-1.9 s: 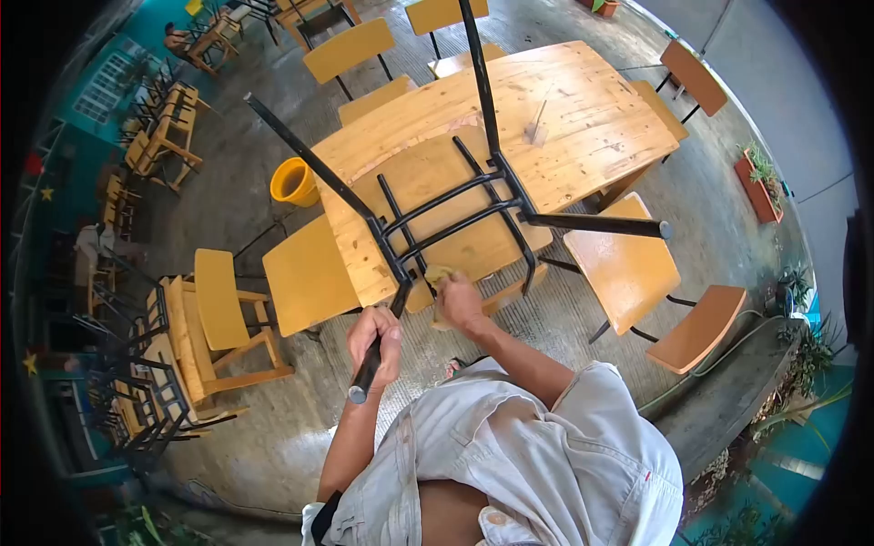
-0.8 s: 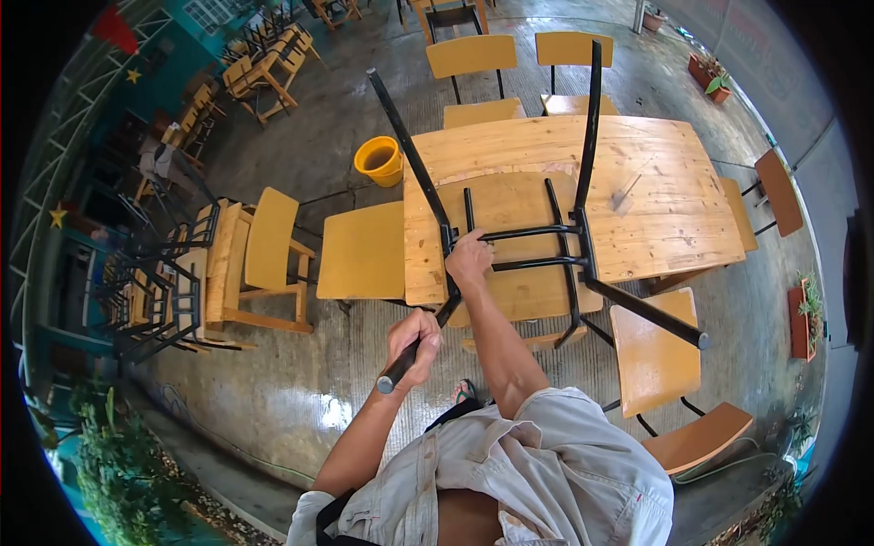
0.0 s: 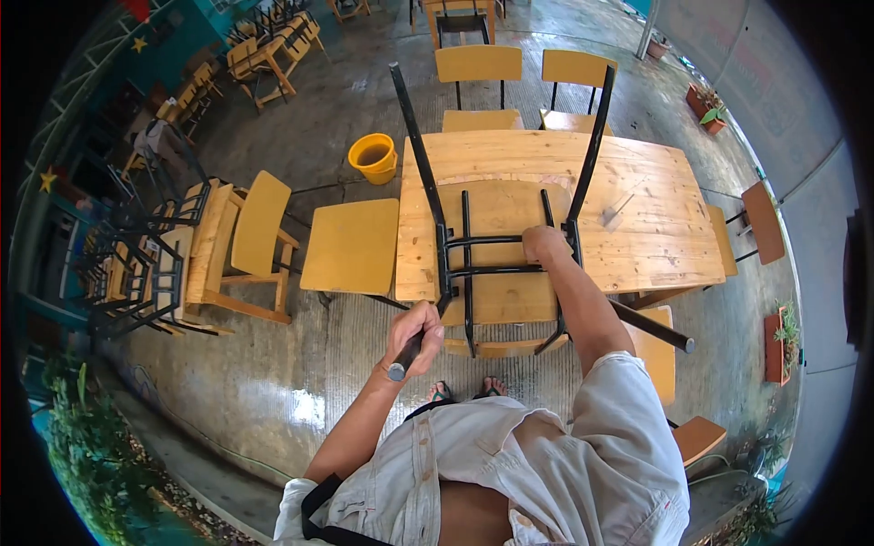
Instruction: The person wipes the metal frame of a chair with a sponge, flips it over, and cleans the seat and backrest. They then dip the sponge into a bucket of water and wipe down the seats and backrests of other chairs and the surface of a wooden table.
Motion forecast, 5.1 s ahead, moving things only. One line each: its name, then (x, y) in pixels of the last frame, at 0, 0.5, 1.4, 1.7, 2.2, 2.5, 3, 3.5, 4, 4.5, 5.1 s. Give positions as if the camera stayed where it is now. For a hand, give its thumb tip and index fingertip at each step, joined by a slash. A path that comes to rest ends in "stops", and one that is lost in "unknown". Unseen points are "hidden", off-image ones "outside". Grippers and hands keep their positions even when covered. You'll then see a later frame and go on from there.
yellow wooden chair with black metal legs: (505, 253) (498, 247) (492, 253) (492, 260) (494, 263) (501, 263) (500, 255) (512, 238) (511, 251) (517, 249) (544, 264)
yellow-green sponge: hidden hidden hidden hidden hidden hidden hidden (469, 247) (455, 287) (512, 271) (582, 250)
right hand: (535, 252)/(534, 245) (449, 275)/(452, 269) (449, 250)/(447, 227) (450, 246)/(454, 230) (439, 259)/(447, 248) (442, 267)/(450, 254) (437, 251)/(441, 250) (474, 249)/(478, 245) (456, 304)/(460, 295) (450, 281)/(454, 273) (574, 264)/(578, 258)

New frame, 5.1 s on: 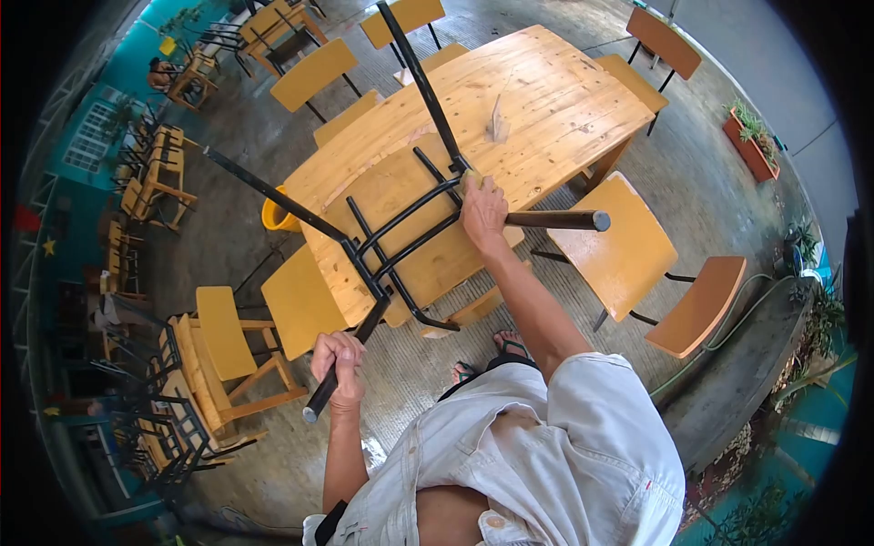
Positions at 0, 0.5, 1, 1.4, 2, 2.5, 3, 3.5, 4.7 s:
yellow wooden chair with black metal legs: (410, 229) (412, 222) (413, 223) (400, 254) (411, 216) (417, 205) (428, 197) stops
yellow-green sponge: (470, 182) (490, 226) (534, 270) (563, 303) (487, 160) (466, 131) (449, 108) (459, 118) (486, 94)
table number sign 05: (496, 120) (496, 120) (496, 120) (496, 120) (496, 120) (496, 120) (496, 120) (496, 120) (491, 69)
left hand: (347, 344)/(343, 356) (348, 343)/(344, 357) (347, 344)/(343, 355) (352, 341)/(346, 353) (333, 344)/(338, 356) (328, 345)/(334, 355) stops
right hand: (471, 199)/(471, 191) (491, 247)/(496, 233) (472, 220)/(474, 213) (562, 309)/(571, 301) (491, 172)/(491, 154) (454, 189)/(451, 176) (458, 114)/(458, 102) (470, 134)/(459, 111) (480, 81)/(491, 81)

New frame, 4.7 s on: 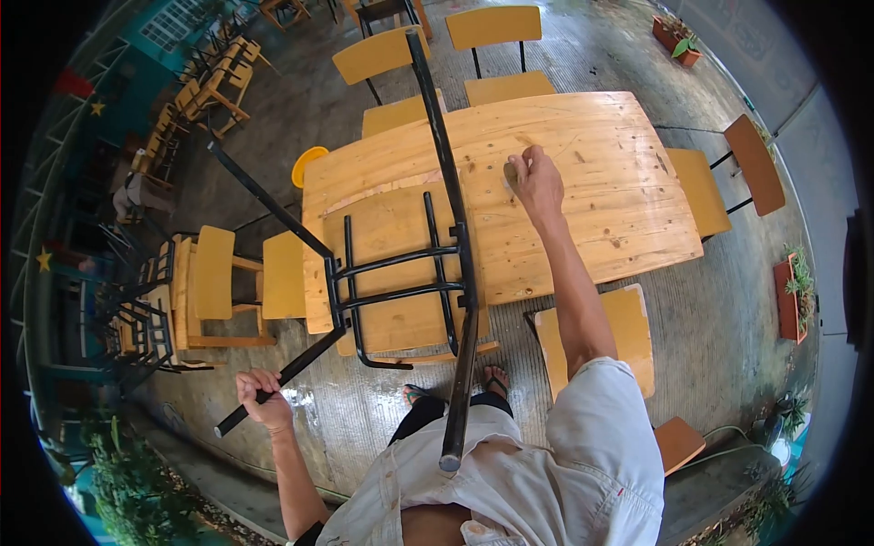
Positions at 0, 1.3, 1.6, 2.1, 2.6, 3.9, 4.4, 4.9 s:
yellow-green sponge: (513, 175) (484, 371) (515, 283) (481, 228) (483, 327) (512, 215) (488, 218) (433, 172)
table number sign 05: (526, 153) (536, 175) (536, 175) (536, 175) (536, 175) (515, 162) (521, 175) (521, 175)
right hand: (513, 158)/(527, 160) (484, 354)/(486, 356) (525, 270)/(534, 261) (477, 239)/(480, 231) (479, 339)/(482, 329) (506, 188)/(519, 186) (487, 211)/(498, 196) (440, 180)/(433, 179)

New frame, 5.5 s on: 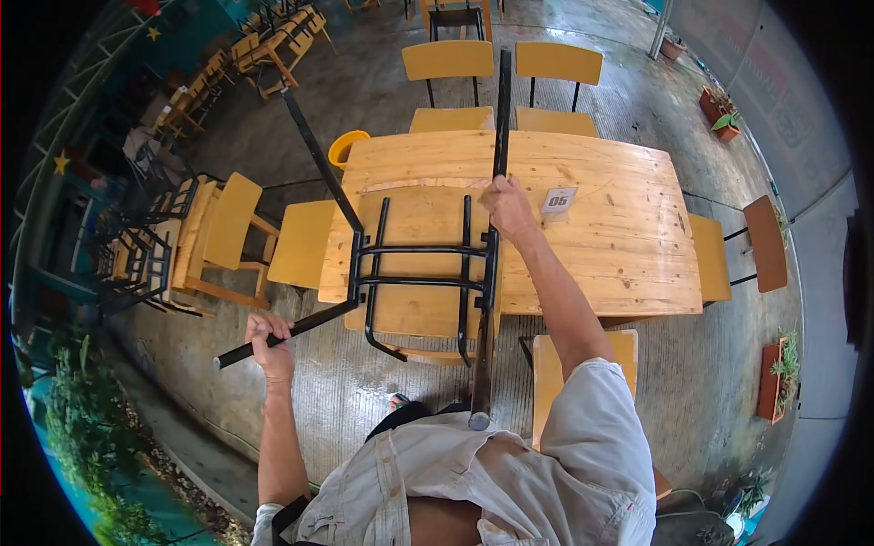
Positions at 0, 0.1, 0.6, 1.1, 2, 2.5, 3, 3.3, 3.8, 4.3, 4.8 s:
yellow wooden chair with black metal legs: (423, 266) (422, 266) (402, 280) (345, 304) (338, 290) (346, 279) (333, 294) (369, 319) (384, 349) (417, 351) (433, 350)
yellow-green sponge: (485, 195) (512, 263) (518, 342) outside (432, 321) (369, 331) (431, 375) (392, 323) (482, 354) (464, 359) (487, 369)
left hand: (261, 325)/(266, 332) (264, 326)/(268, 333) (270, 324)/(271, 331) (286, 322)/(282, 330) (289, 326)/(282, 333) (285, 328)/(278, 334) (300, 349)/(285, 339) (298, 347)/(286, 339) (293, 356)/(284, 343) (291, 364)/(283, 349) (299, 373)/(290, 366)
right hand: (490, 208)/(487, 204) (497, 247)/(497, 243) (544, 328)/(539, 322) outside (426, 317)/(444, 314) (373, 325)/(377, 323) (451, 369)/(456, 370) (386, 323)/(401, 326) (489, 356)/(501, 362) (472, 365)/(473, 365) (495, 373)/(496, 372)

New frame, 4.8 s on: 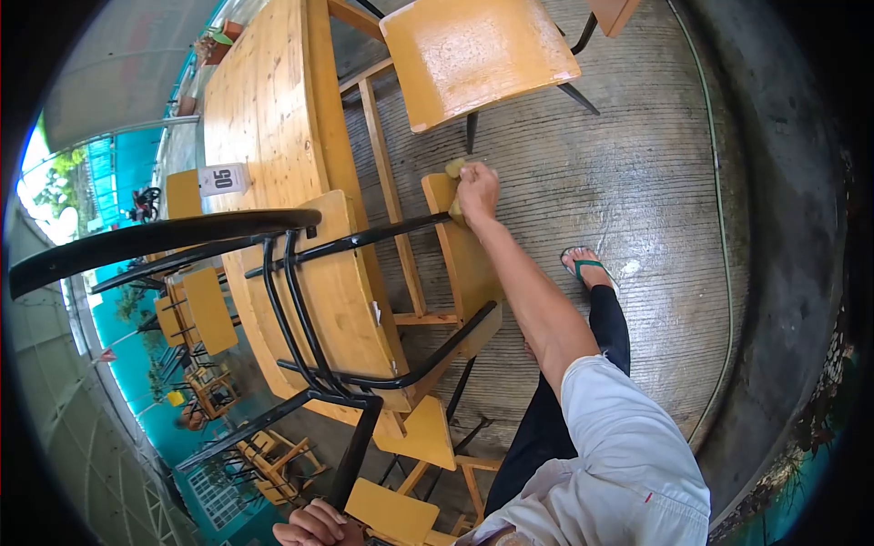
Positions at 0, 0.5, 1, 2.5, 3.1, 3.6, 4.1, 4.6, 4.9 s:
yellow wooden chair with black metal legs: (314, 303) (353, 284) (354, 286) (359, 282) (367, 284) (377, 287) (331, 333) (270, 367) (257, 378)
yellow-green sponge: (456, 184) (478, 174) (490, 209) (483, 221) (469, 311) (502, 267) (423, 401) (431, 373) (357, 436)
left hand: (305, 544)/outside outside/(315, 543) outside/(312, 543) (311, 537)/outside outside/(316, 542) (306, 543)/(323, 543) (315, 538)/(312, 539) (312, 538)/(309, 533) (328, 524)/(317, 526)
right hand: (457, 170)/(460, 169) (475, 176)/(483, 173) (488, 197)/(490, 200) (492, 236)/(492, 221) (493, 312)/(483, 306) (512, 283)/(510, 271) (447, 403)/(440, 393) (433, 369)/(433, 348) (378, 447)/(352, 409)

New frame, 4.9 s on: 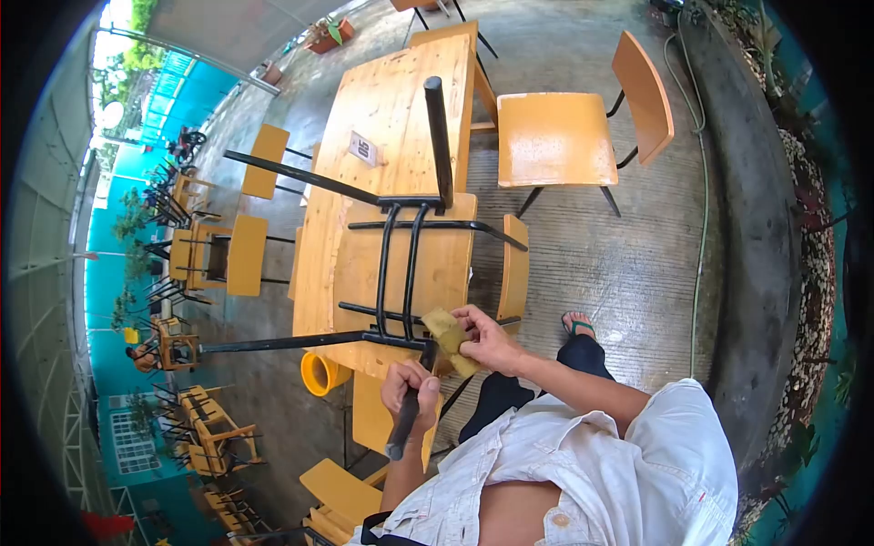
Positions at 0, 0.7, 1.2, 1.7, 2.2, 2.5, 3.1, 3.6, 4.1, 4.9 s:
yellow wooden chair with black metal legs: (400, 270) (390, 283) (390, 283) (389, 284) (530, 367) (600, 400) (561, 413) stops
yellow-green sponge: (448, 339) (499, 392) (453, 367) (446, 363) (671, 431) (704, 434) (630, 384) (622, 378) (631, 379) (615, 523)
left hand: (435, 376)/(416, 384) (349, 375)/(344, 373) (279, 358)/(301, 331) (273, 371)/(312, 350) (359, 430)/(427, 424) (492, 402)/(535, 409) (516, 346)/(531, 370) (521, 342)/(534, 366) stops
right hand: (463, 348)/(452, 318) (497, 403)/(508, 368) (445, 386)/(449, 346) (431, 360)/(443, 358) (715, 419)/(677, 410) (749, 422)/(714, 415) (653, 349)/(636, 364) (635, 341)/(622, 360) (636, 353)/(633, 365) (614, 512)/(625, 511)

